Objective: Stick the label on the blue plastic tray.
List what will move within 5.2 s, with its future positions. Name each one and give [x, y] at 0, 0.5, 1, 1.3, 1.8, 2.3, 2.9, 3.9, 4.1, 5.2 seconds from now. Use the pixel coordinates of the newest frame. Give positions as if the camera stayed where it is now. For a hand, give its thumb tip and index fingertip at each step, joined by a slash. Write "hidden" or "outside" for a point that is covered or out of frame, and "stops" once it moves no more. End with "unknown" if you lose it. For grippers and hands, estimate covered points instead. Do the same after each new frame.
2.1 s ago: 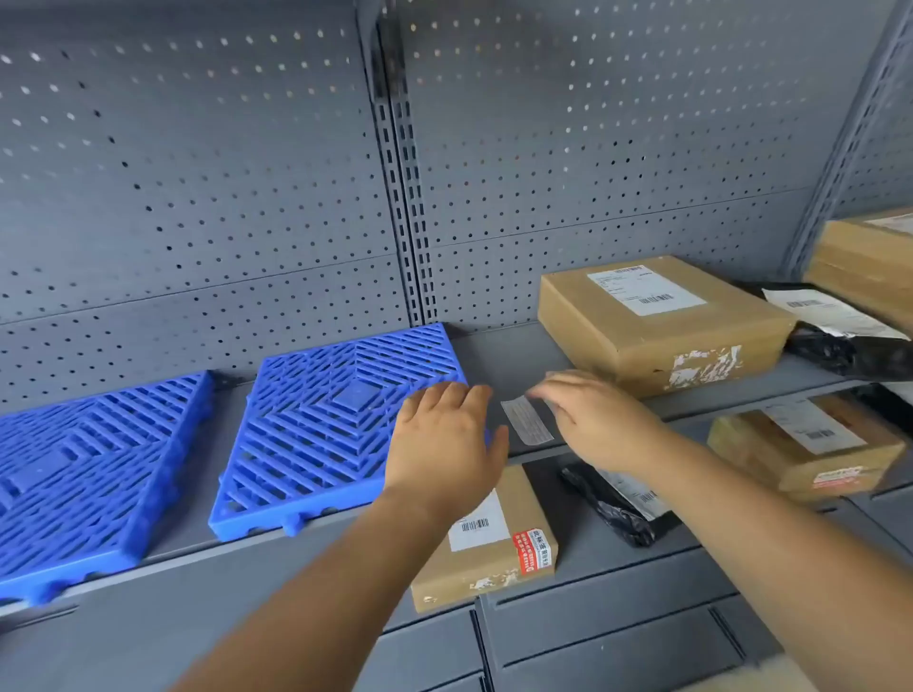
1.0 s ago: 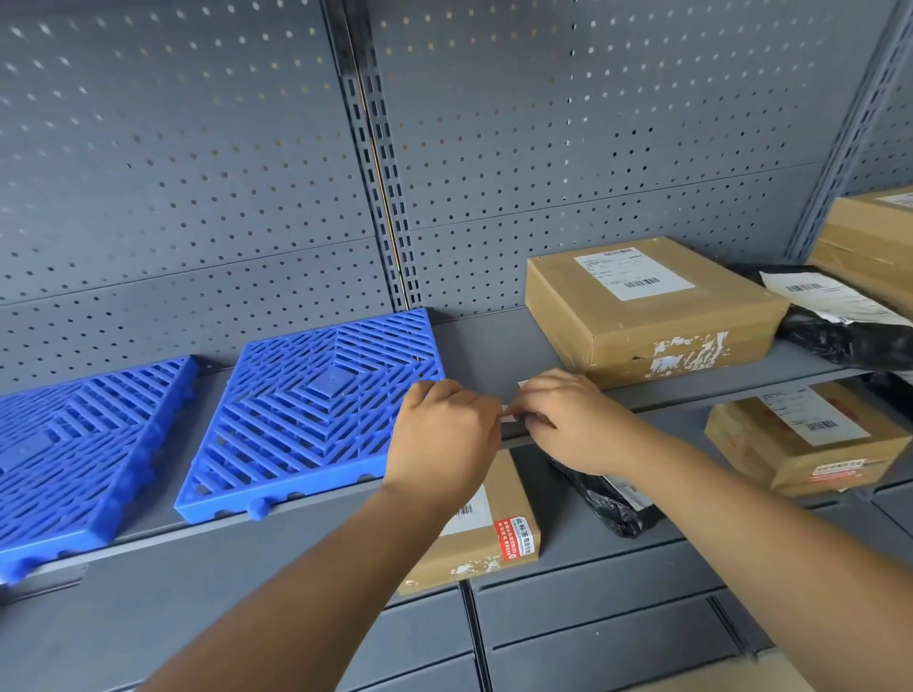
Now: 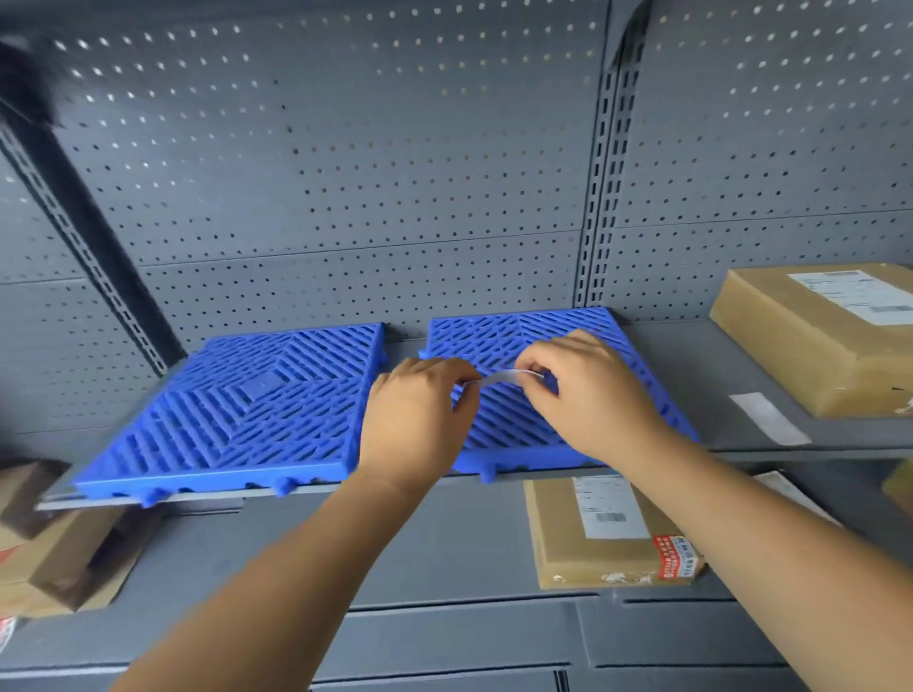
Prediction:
white paper label: [502, 375] [329, 403] [214, 433] [198, 450] [193, 457] [184, 458] hidden [240, 451] stops
white paper label: [769, 418] [769, 418] [769, 418] [769, 418] [769, 418] [769, 418] [769, 418] [769, 418] [769, 418] [792, 436]
left hand: [470, 386]/[470, 382] [287, 405]/[297, 408] [180, 438]/[191, 434] [162, 462]/[177, 459] [157, 471]/[174, 469] [150, 471]/[168, 464] [247, 425]/[253, 392] [684, 422]/[659, 382] [747, 436]/[723, 397] [787, 457]/[779, 465]
right hand: [523, 376]/[527, 381] [356, 403]/[355, 408] [247, 430]/[250, 440] [228, 453]/[237, 466] [228, 465]/[235, 470] [224, 463]/[238, 454] [310, 429]/[331, 401] [764, 406]/[738, 388] [811, 416]/[777, 400] [843, 457]/[795, 429]

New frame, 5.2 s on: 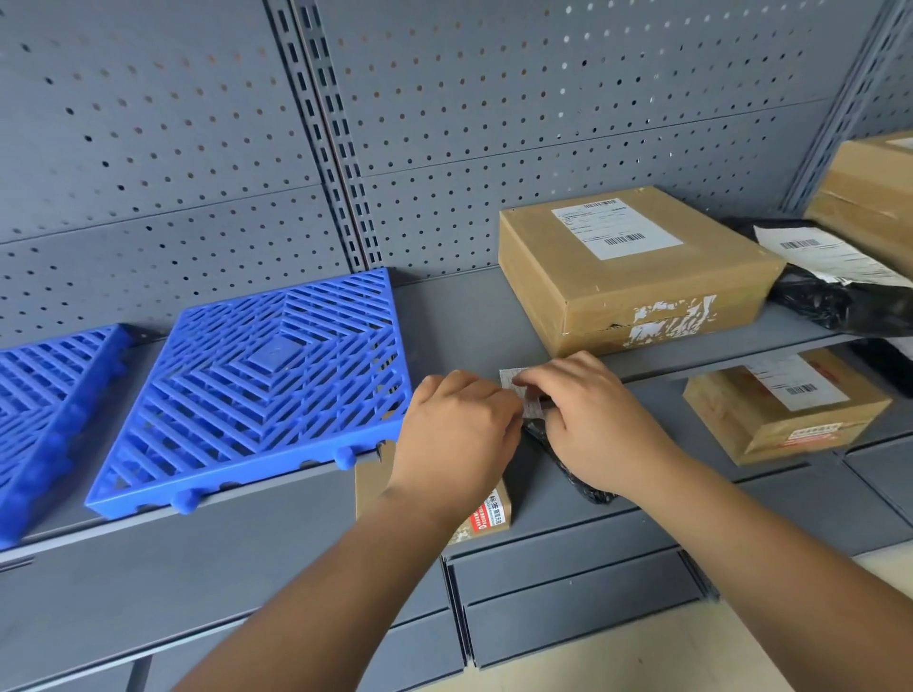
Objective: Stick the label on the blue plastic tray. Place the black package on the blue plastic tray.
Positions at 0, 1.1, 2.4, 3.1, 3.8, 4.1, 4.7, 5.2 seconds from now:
white paper label: [522, 391] [303, 384] [258, 440] [271, 442] stops
small black package: [582, 479] [582, 479] [582, 479] [582, 479] [582, 479] [582, 479] [582, 479] [602, 441]
left hand: [506, 417]/[502, 426] [250, 397]/[260, 387] [213, 465]/[218, 460] [275, 451]/[279, 435] [533, 482]/[534, 459] [589, 513]/[581, 479] [645, 485]/[617, 462] [609, 463]/[585, 455]
right hand: [559, 407]/[523, 383] [330, 382]/[329, 384] [286, 446]/[289, 443] [350, 424]/[354, 405] [584, 451]/[585, 412] [653, 487]/[665, 450] [686, 483]/[690, 458] [649, 446]/[656, 439]

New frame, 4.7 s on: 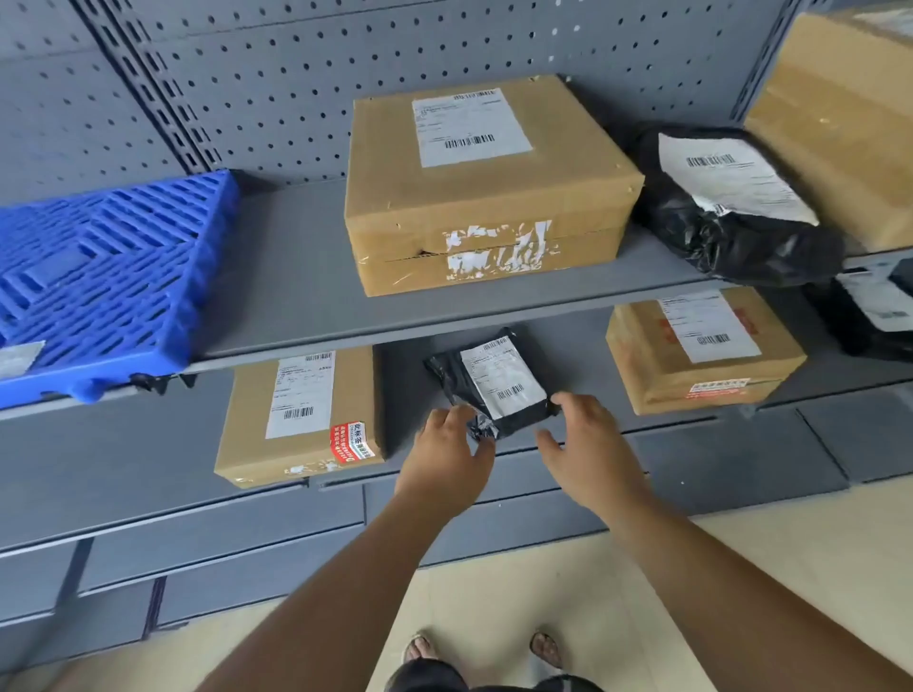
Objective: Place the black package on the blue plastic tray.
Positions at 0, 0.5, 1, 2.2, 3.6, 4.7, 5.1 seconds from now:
small black package: [492, 382] [493, 380] [491, 381] [395, 480] outside outside outside
left hand: [489, 433]/[474, 406] [485, 405]/[468, 395] [484, 410]/[483, 399] [365, 520]/[365, 489] outside outside outside
right hand: [541, 433]/[557, 407] [533, 390]/[548, 383] [529, 395]/[532, 388] [460, 505]/[452, 475] outside outside outside

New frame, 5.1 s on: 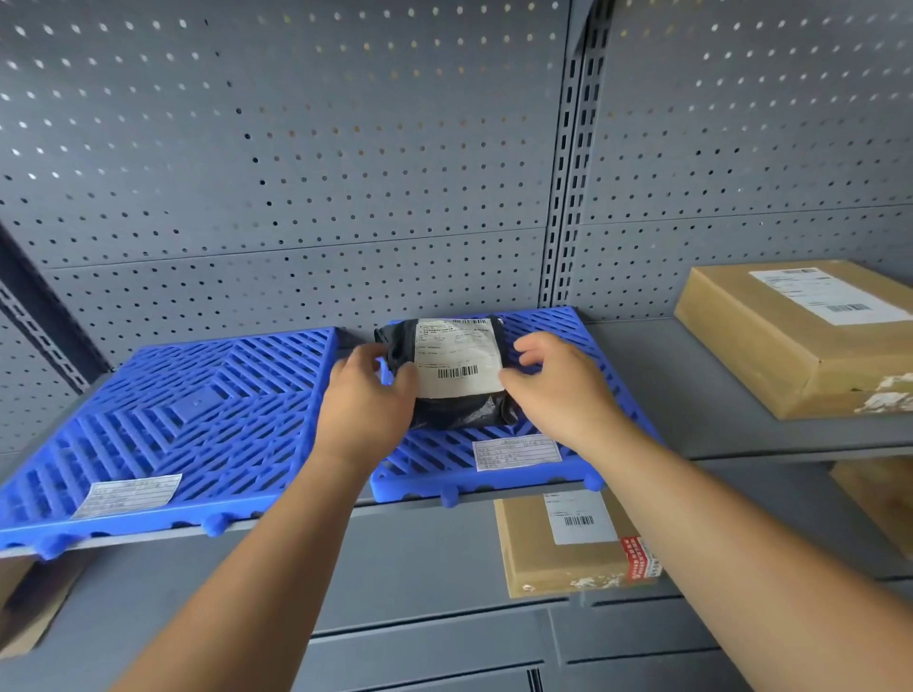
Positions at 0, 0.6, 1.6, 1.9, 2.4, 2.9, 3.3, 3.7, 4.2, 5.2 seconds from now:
small black package: [452, 371] [421, 370] stops
wrinkled black package: outside outside outside outside outside outside outside outside outside [686, 402]
left hand: [406, 366]/[400, 360] [615, 362]/[586, 327] outside outside outside outside outside outside outside [706, 451]/[657, 383]
right hand: [507, 366]/[514, 339] [678, 373]/[682, 340] outside outside outside outside outside outside outside [775, 404]/[746, 357]

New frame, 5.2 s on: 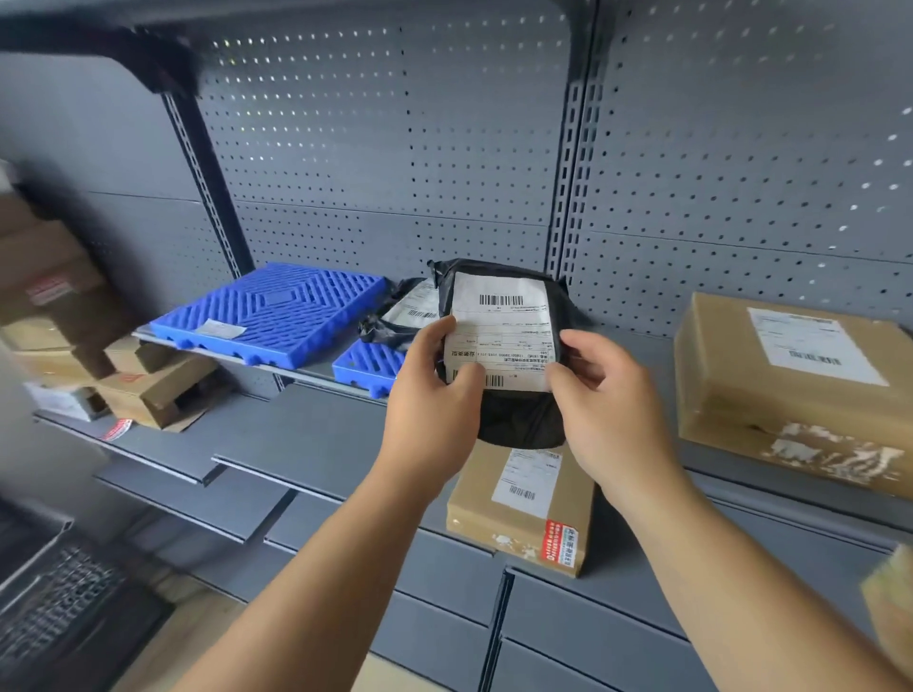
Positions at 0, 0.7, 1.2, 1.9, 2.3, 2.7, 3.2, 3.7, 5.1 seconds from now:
wrinkled black package: [504, 350] [524, 308] [516, 335] [511, 336] [509, 327] stops
left hand: [464, 366]/[457, 317] [497, 300]/[499, 274] [497, 321]/[497, 304] [482, 313]/[483, 288] [486, 322]/[494, 290] [547, 342]/[557, 313] [848, 492]/[861, 436] outside unknown
right hand: [551, 362]/[558, 328] [560, 305]/[567, 282] [540, 331]/[552, 313] [534, 314]/[549, 294] [536, 324]/[551, 302] [597, 356]/[619, 331] outside unknown

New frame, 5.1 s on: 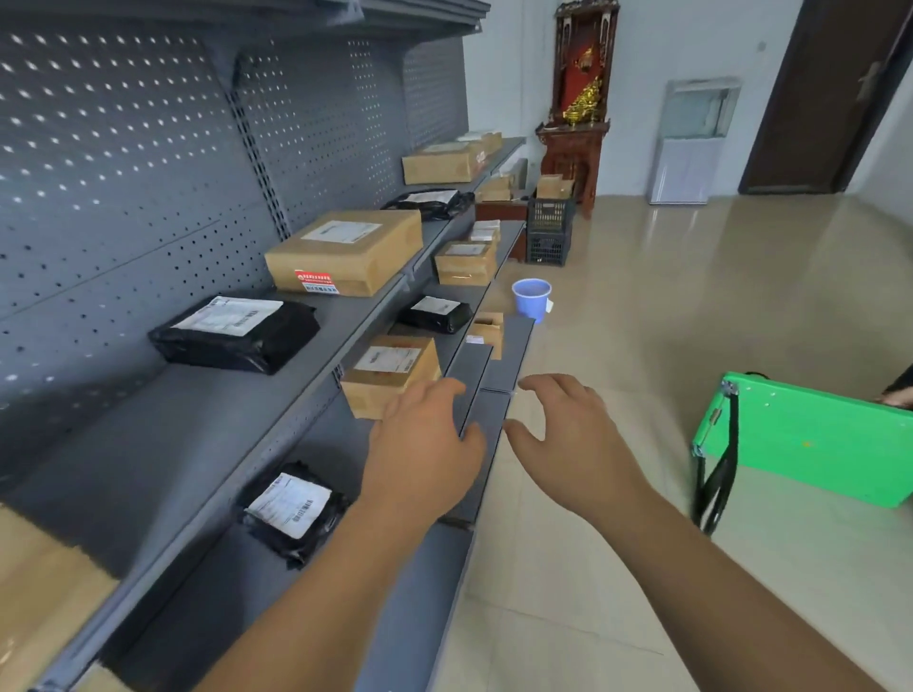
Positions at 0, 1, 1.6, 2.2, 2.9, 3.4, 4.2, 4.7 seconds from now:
boxy black package: [235, 332] [235, 332] [243, 331] [243, 326] [182, 333] outside hidden hidden
left hand: [471, 421]/[462, 385] [265, 304]/[244, 287] [239, 317]/[216, 315] [248, 315]/[247, 319] [203, 322]/[190, 324] [47, 439]/[4, 451] unknown
right hand: [511, 419]/[521, 383] [307, 289]/[308, 278] [270, 293]/[264, 290] [277, 294]/[263, 300] [233, 296]/[214, 293] [99, 370]/[43, 375] unknown

